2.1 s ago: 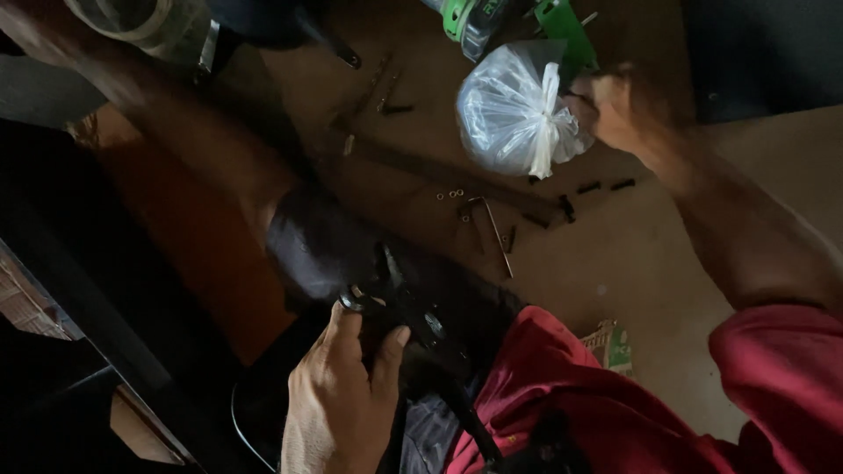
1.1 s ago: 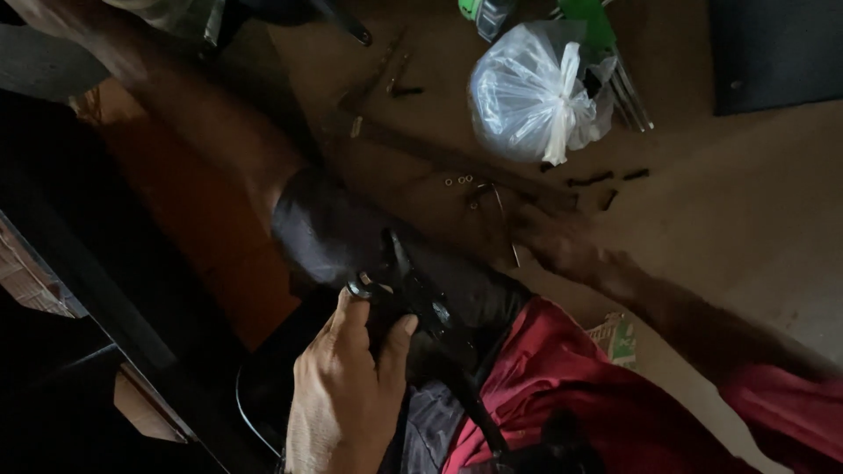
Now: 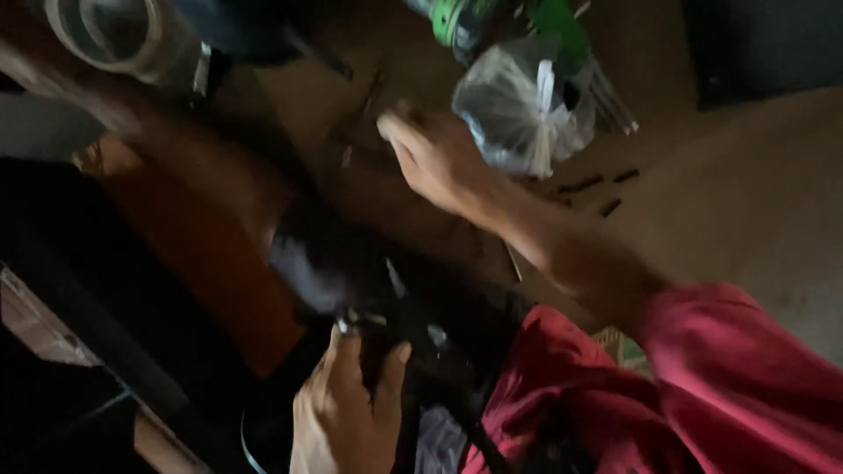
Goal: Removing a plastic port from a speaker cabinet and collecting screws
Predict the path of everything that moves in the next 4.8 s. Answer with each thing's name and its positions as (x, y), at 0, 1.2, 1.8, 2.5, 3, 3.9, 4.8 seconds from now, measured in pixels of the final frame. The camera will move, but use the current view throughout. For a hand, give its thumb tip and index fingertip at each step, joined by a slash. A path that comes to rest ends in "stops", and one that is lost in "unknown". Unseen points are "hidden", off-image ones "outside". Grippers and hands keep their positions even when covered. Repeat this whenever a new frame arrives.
clear plastic bag of hardware: (523, 111) (523, 111) (523, 111) (483, 126) (527, 95) (527, 95) (534, 84)
black plastic speaker port: (402, 353) (390, 349) (396, 350) (395, 356) (410, 340) (406, 341) (410, 334)
left hand: (396, 349)/(372, 338) (389, 348)/(363, 333) (379, 359)/(365, 336) (379, 356)/(360, 331) (394, 344)/(367, 338) (396, 347)/(373, 313) (403, 336)/(380, 312)
right hand: (401, 132)/(393, 130) (394, 121)/(355, 118) (478, 166)/(458, 154) (505, 123)/(501, 89) (556, 131)/(557, 128) (566, 79)/(580, 70) (607, 59)/(602, 52)

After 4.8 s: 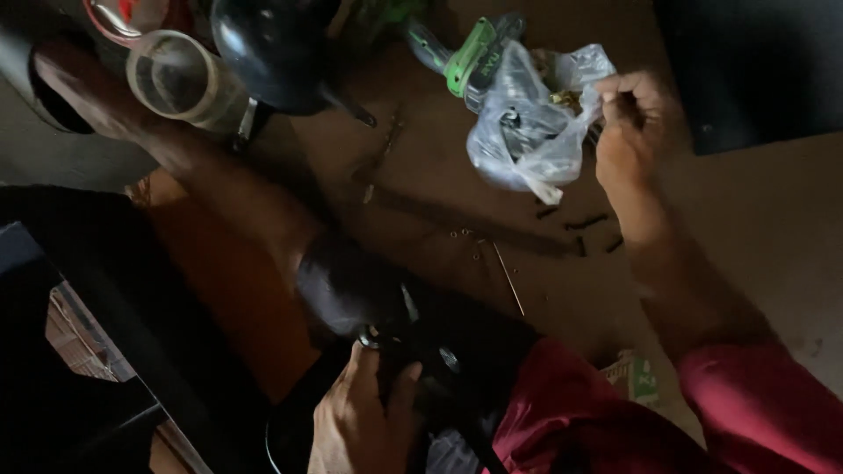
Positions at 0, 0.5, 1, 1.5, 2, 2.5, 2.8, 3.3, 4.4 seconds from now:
clear plastic bag of hardware: (533, 125) (522, 117) (512, 118) (534, 115) (524, 120) (546, 128) (555, 111) (559, 90) (534, 98)
black plastic speaker port: (416, 369) (412, 367) (410, 371) (412, 372) (415, 375) (411, 386) (413, 375) (418, 379) (410, 398)
left hand: (410, 371)/(387, 347) (406, 368)/(384, 352) (399, 374)/(369, 348) (399, 377)/(373, 334) (401, 379)/(370, 334) (399, 393)/(374, 351) (403, 382)/(379, 341) (416, 375)/(388, 355) (409, 383)/(383, 379)
right hand: (608, 96)/(602, 90) (571, 110)/(578, 86) (562, 148)/(527, 138) (612, 116)/(608, 107) (620, 84)/(631, 85) (645, 57)/(652, 65) (640, 67)/(644, 56) (659, 80)/(666, 58) (545, 86)/(546, 85)

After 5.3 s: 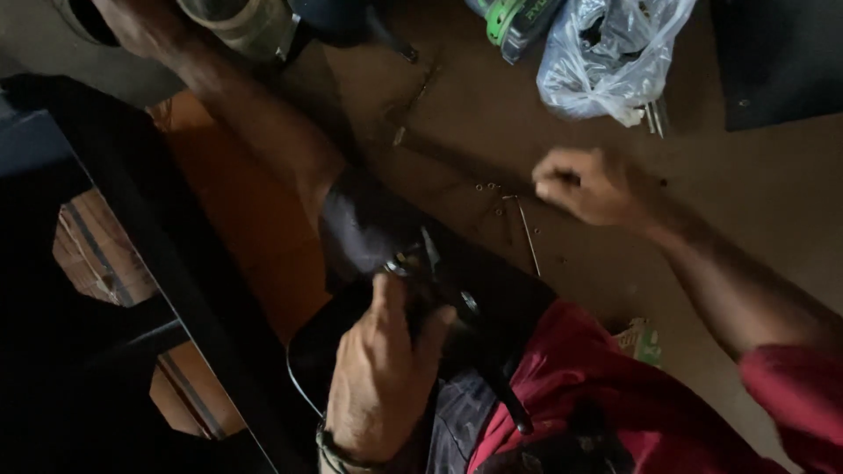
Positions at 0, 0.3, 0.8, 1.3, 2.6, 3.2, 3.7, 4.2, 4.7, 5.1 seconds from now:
black plastic speaker port: (432, 329) (451, 345) (427, 340) (448, 325) (433, 342) (436, 338) (443, 340) (446, 333) (442, 334) (438, 342)
left hand: (448, 317)/(406, 282) (450, 343)/(434, 339) (475, 382)/(476, 372) (447, 320)/(426, 260) (403, 288)/(401, 276) (401, 285)/(396, 273) (412, 282)/(410, 273) (422, 277)/(411, 269) (431, 285)/(423, 271) (431, 286)/(427, 268)
right hand: (544, 197)/(536, 191) (484, 283)/(464, 259) (468, 312)/(446, 296) (591, 166)/(576, 153) (490, 159)/(509, 179) (475, 232)/(475, 224) (491, 167)/(491, 162) (494, 188)/(502, 187) (475, 231)/(471, 220) (471, 265)/(465, 258)

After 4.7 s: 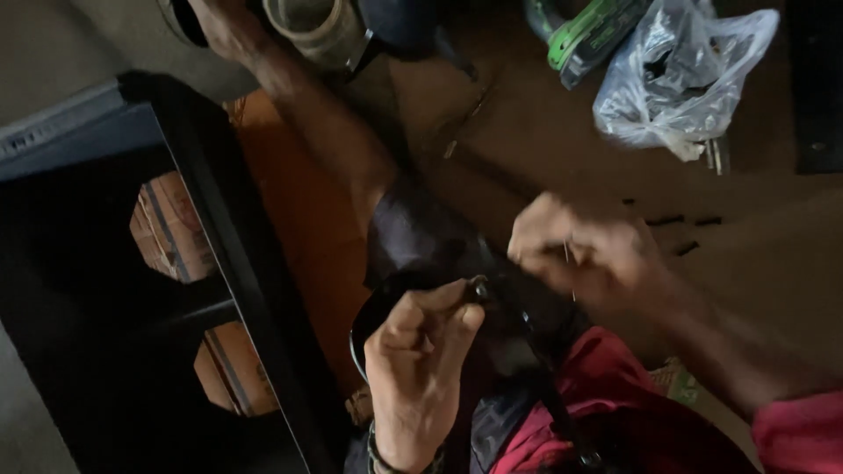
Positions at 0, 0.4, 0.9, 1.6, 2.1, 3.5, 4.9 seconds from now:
black plastic speaker port: (487, 358) (482, 365) (482, 364) (482, 358) (483, 361) (484, 366) (427, 343)
small metal nut: hidden (504, 281) (512, 278) (495, 287) (500, 286) (492, 296) hidden
left hand: (479, 309)/(470, 293) (478, 308)/(474, 290) (483, 311)/(478, 291) (482, 310)/(477, 288) (484, 311)/(478, 294) (486, 317)/(484, 299) (449, 436)/(435, 406)
right hand: (522, 256)/(521, 245) (518, 290)/(516, 285) (569, 279)/(513, 251) (612, 333)/(531, 235) (554, 291)/(498, 228) (595, 381)/(551, 309) (477, 350)/(471, 335)

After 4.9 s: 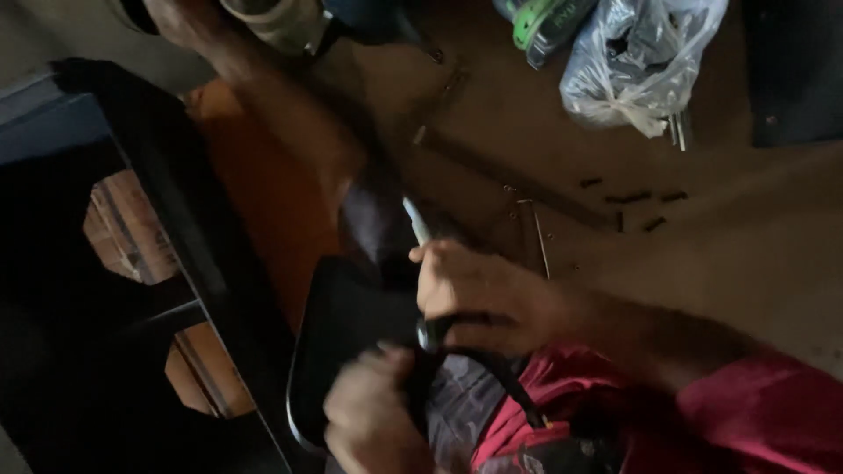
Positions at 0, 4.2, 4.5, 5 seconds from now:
black plastic speaker port: (389, 342) (430, 393) (430, 401) (424, 404)
small metal nut: hidden (485, 250) (440, 295) (438, 295)
left hand: (417, 436)/(403, 405) (418, 322)/(414, 284) (414, 323)/(412, 305) (418, 323)/(413, 313)
right hand: (441, 346)/(434, 332) (488, 256)/(485, 245) (449, 305)/(444, 288) (436, 294)/(459, 296)

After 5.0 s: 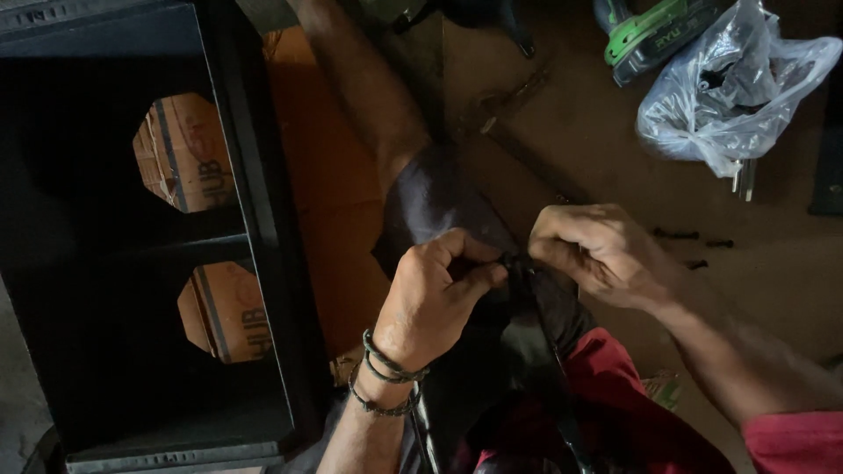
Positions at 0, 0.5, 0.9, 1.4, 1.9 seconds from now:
black plastic speaker port: (495, 361) (497, 361) (499, 363) (498, 363) (524, 379)
left hand: (501, 280)/(496, 268) (502, 282)/(497, 268) (505, 284)/(499, 264) (509, 283)/(504, 266) (534, 338)/(529, 299)
right hand: (531, 251)/(550, 259) (591, 273)/(548, 211) (612, 304)/(549, 215) (608, 323)/(533, 229) (528, 370)/(507, 342)

